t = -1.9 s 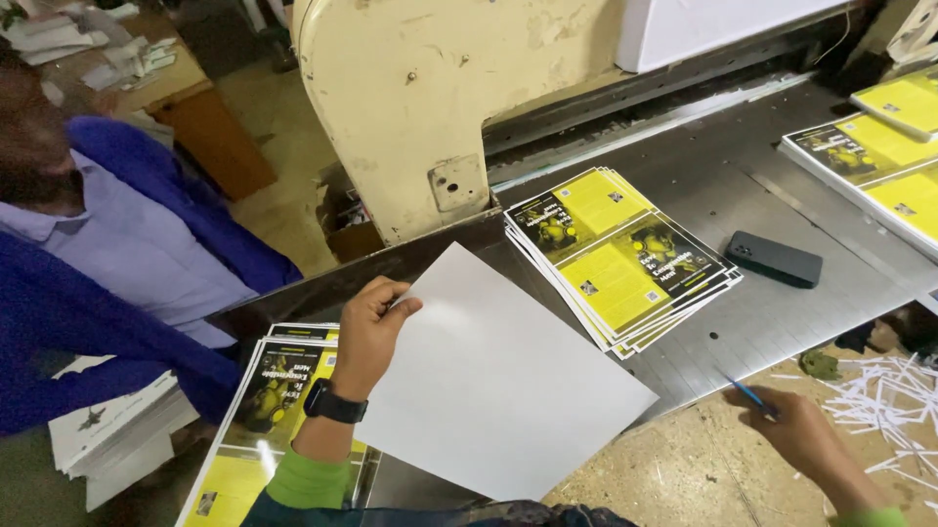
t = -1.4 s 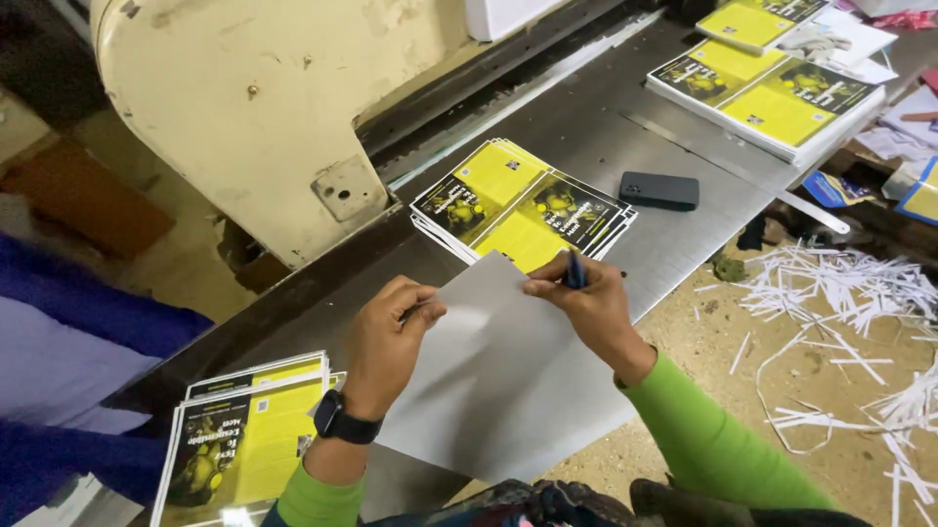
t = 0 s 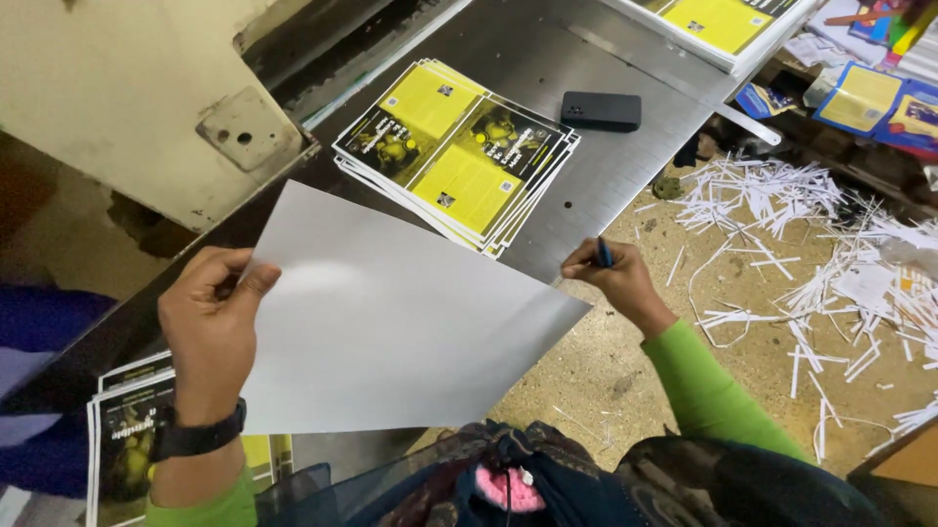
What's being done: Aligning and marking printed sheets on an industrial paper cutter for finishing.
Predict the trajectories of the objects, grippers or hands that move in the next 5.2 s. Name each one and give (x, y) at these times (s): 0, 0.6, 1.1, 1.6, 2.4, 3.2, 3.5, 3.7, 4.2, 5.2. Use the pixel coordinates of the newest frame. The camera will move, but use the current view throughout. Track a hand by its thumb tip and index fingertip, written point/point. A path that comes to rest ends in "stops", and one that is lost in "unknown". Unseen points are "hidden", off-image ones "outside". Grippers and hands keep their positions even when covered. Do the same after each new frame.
blue craft knife: (602, 253) (794, 337) (540, 317) (595, 213) (572, 176) (541, 190) (465, 287) (446, 323) (281, 347) (218, 349)
yellow and black printed sheet: (403, 315) (329, 324) (394, 342) (437, 192) (461, 140) (435, 150) stops
yellow and black printed sheet: (183, 490) (183, 490) (183, 490) (183, 490) (183, 490) (183, 490) (173, 500) (194, 498) (201, 497) (201, 494)
left hand: (277, 267)/(262, 263) (188, 292)/(167, 285) (150, 343)/(166, 339) (164, 328)/(136, 302) (245, 427)/(245, 408) (229, 526)/(222, 508) (269, 460)/(223, 449) (296, 456)/(237, 442) (304, 466)/(248, 448) (299, 460)/(234, 444)
right hand: (567, 271)/(567, 269) (788, 344)/(795, 355) (540, 318)/(515, 344) (552, 228)/(559, 223) (539, 192)/(552, 185) (532, 217)/(531, 205) (465, 306)/(457, 288) (447, 333)/(439, 323) (290, 356)/(281, 356) (224, 349)/(217, 350)

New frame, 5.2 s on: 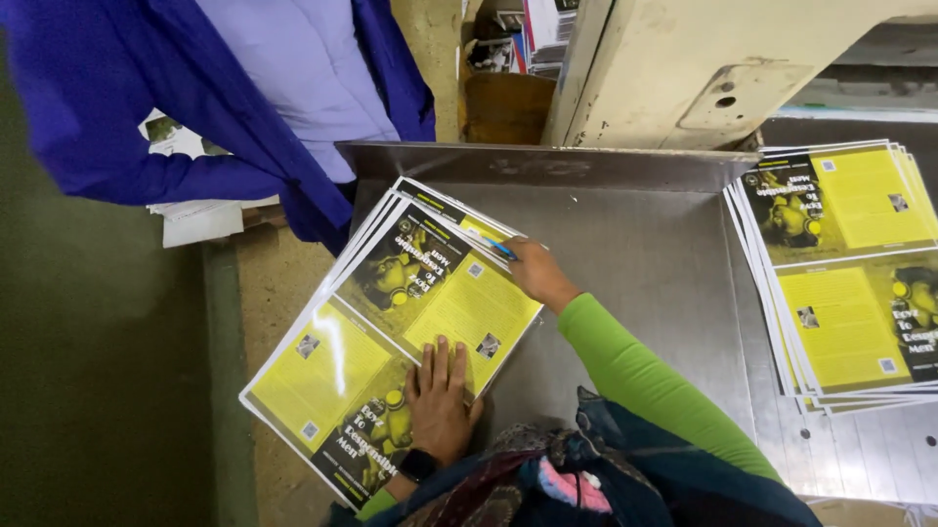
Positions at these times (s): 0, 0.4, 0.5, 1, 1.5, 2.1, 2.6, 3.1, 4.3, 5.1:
blue craft knife: (501, 250) (494, 232) (483, 233) (468, 220) (473, 226) (426, 270) (644, 369) (670, 405) (679, 405) (676, 388)
yellow and black printed sheet: (388, 338) (386, 338) (382, 340) (387, 341) (386, 342) (379, 335) (381, 334) (388, 336) (432, 368) (457, 385)
left hand: (484, 399)/(460, 345) (479, 400)/(460, 346) (480, 399)/(460, 346) (484, 399)/(461, 347) (483, 397)/(461, 347) (478, 397)/(459, 347) (482, 391)/(458, 347) (479, 391)/(458, 348) (500, 467)/(513, 432) (511, 483)/(538, 462)
right hand: (509, 258)/(497, 248) (496, 244)/(489, 243) (493, 244)/(482, 237) (480, 235)/(469, 238) (479, 238)/(471, 238) (488, 248)/(426, 219) (671, 381)/(658, 355) (684, 423)/(670, 390) (693, 423)/(683, 385) (659, 410)/(641, 372)

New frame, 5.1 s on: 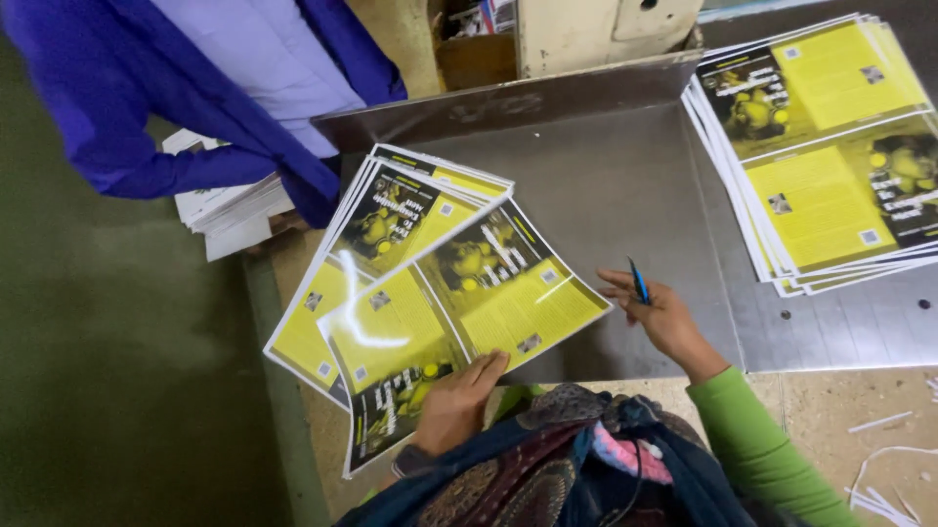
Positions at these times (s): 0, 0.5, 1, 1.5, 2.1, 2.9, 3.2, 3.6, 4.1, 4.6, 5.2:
blue craft knife: (639, 284) (688, 297) (681, 278) (623, 183) (622, 186) (630, 206) (642, 233) (665, 284) (685, 350) (723, 331) (695, 269)
yellow and black printed sheet: (447, 319) (475, 267) (512, 265) (514, 251) (512, 249) (509, 259) (507, 260) (505, 259) (509, 256) (512, 264) (529, 261)
left hand: (487, 382)/(505, 358) (442, 200)/(463, 172) (590, 262)/(603, 202) (583, 234)/(603, 179) (582, 230)/(601, 186) (581, 232)/(604, 184) (581, 236)/(605, 184) (614, 266)/(603, 186) (615, 267)/(604, 186) (562, 180)/(552, 178) (582, 175)/(583, 175)
right hand: (626, 307)/(605, 276) (635, 310)/(649, 308) (671, 300)/(680, 285) (624, 197)/(624, 177) (621, 199)/(617, 177) (633, 222)/(627, 202) (646, 247)/(638, 227) (666, 296)/(658, 277) (687, 367)/(683, 345) (697, 338)/(701, 324) (653, 275)/(662, 269)

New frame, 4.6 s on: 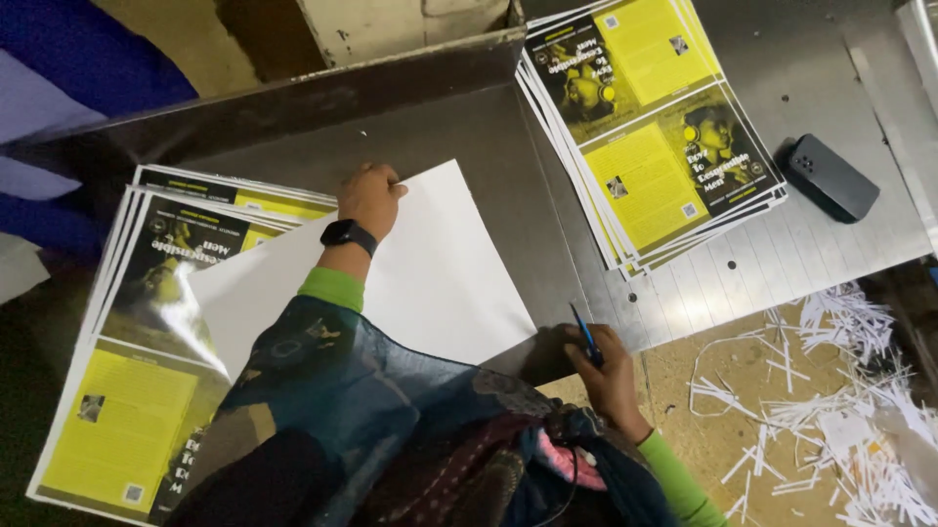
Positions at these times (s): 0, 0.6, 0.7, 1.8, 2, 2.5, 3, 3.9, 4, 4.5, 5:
blue craft knife: (586, 337) (553, 277) (551, 234) (838, 436) (832, 415) (732, 317) (585, 218) (507, 249) (506, 246) (444, 161) (440, 165)
yellow and black printed sheet: (366, 293) (377, 306) (385, 308) (394, 256) (429, 221) (420, 161) (393, 172) (396, 300) (400, 299) (387, 295) (384, 293)
left hand: (405, 187)/(394, 183) (417, 201)/(419, 200) (432, 207)/(436, 204) (350, 132)/(348, 132) (308, 100)/(307, 101) (227, 91)/(226, 92) (181, 120)/(181, 119) (427, 254)/(417, 192) (440, 260)/(426, 189) (418, 239)/(417, 168) (414, 233)/(416, 168)
right hand: (564, 348)/(566, 332) (516, 290)/(523, 280) (511, 248)/(519, 238) (786, 434)/(805, 449) (791, 424)/(832, 411) (667, 315)/(684, 290) (528, 240)/(545, 226) (484, 269)/(495, 256) (501, 264)/(506, 241) (448, 176)/(447, 157) (445, 180)/(438, 162)

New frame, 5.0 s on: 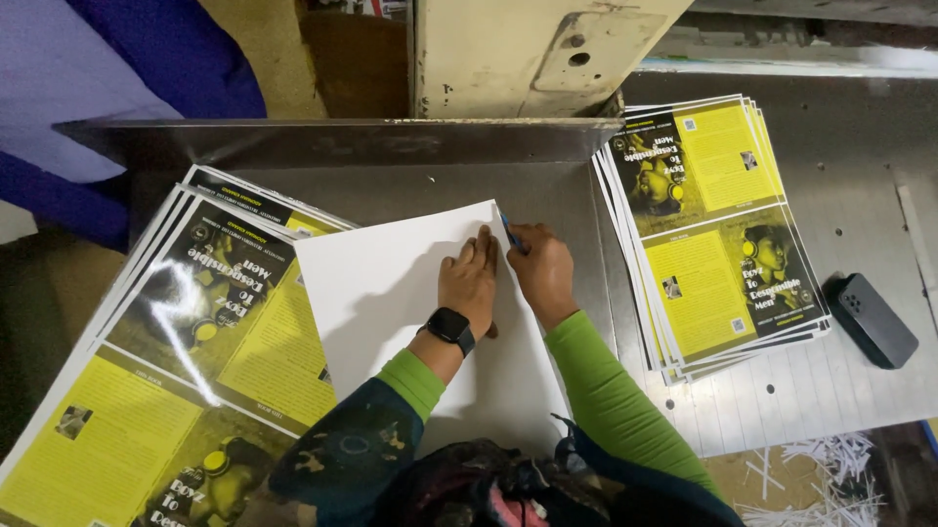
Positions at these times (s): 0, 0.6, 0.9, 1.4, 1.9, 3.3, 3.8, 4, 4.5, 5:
blue craft knife: (511, 236) (531, 294) (547, 337) (573, 410) (599, 480) (662, 305) (672, 522) outside (711, 485) (802, 382)
yellow and black printed sheet: (432, 363) (433, 361) (430, 359) (429, 355) (425, 345) (481, 401) (482, 320) (450, 374) (429, 347) (596, 267)
left hand: (476, 305)/(494, 239) (493, 319)/(493, 242) (513, 333)/(493, 244) (518, 339)/(494, 243) (519, 340)/(496, 240) (541, 271)/(535, 267) (401, 185)/(389, 187) (183, 215)/(194, 227) (130, 172)/(108, 154) (421, 220)/(412, 185)
right hand: (514, 252)/(510, 232) (540, 315)/(534, 294) (553, 356)/(545, 334) (578, 428)/(568, 407) (604, 498)/(596, 472) (605, 316)/(616, 310) (656, 526)/(647, 511) outside (689, 492)/(683, 443) (731, 368)/(745, 349)

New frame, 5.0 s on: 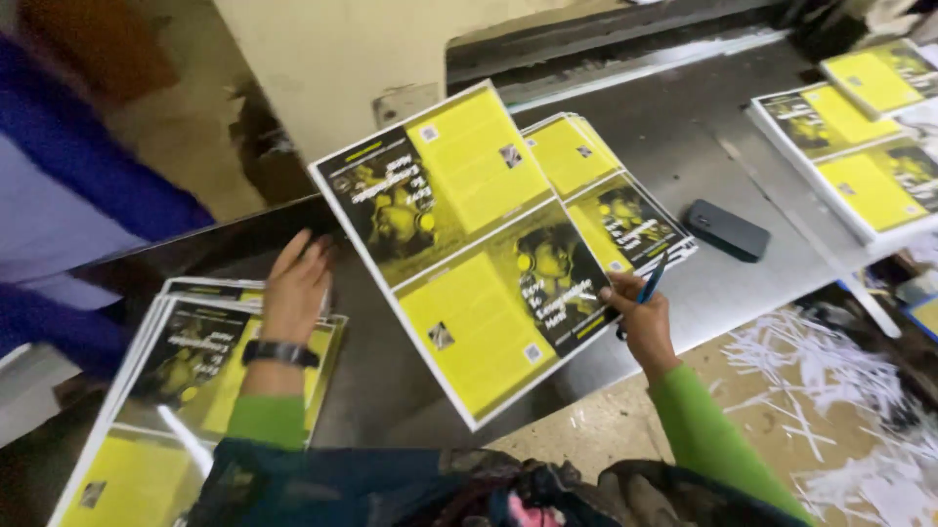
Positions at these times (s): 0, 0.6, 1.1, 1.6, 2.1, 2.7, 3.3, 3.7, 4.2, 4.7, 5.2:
blue craft knife: (651, 281) (714, 211) (719, 227) (723, 235) (523, 354) (590, 313) (543, 83) (519, 228) (501, 338) (589, 342) (602, 343)
yellow and black printed sheet: (472, 252) (569, 210) (570, 212) (576, 206) (568, 208) stops
yellow and black printed sheet: (198, 442) (198, 442) (242, 410) (208, 428) (320, 396) (341, 401) (351, 400) (355, 408) (375, 401) (446, 365) (454, 351)
left hand: (316, 248)/(307, 230) (286, 416)/(270, 389) (319, 415)/(271, 376) (287, 415)/(280, 386) (424, 442)/(410, 409) (437, 461)/(441, 421) (441, 464)/(449, 423) (439, 462)/(450, 424) (460, 457)/(461, 428) (290, 424)/(280, 398) (303, 385)/(300, 362)
right hand: (598, 290)/(607, 274) (675, 228)/(684, 221) (675, 242)/(688, 238) (685, 245)/(693, 243) (511, 344)/(489, 361) (579, 336)/(575, 320) (579, 114)/(539, 47) (569, 100)/(555, 102) (494, 352)/(503, 351) (566, 365)/(565, 356) (573, 362)/(578, 350)

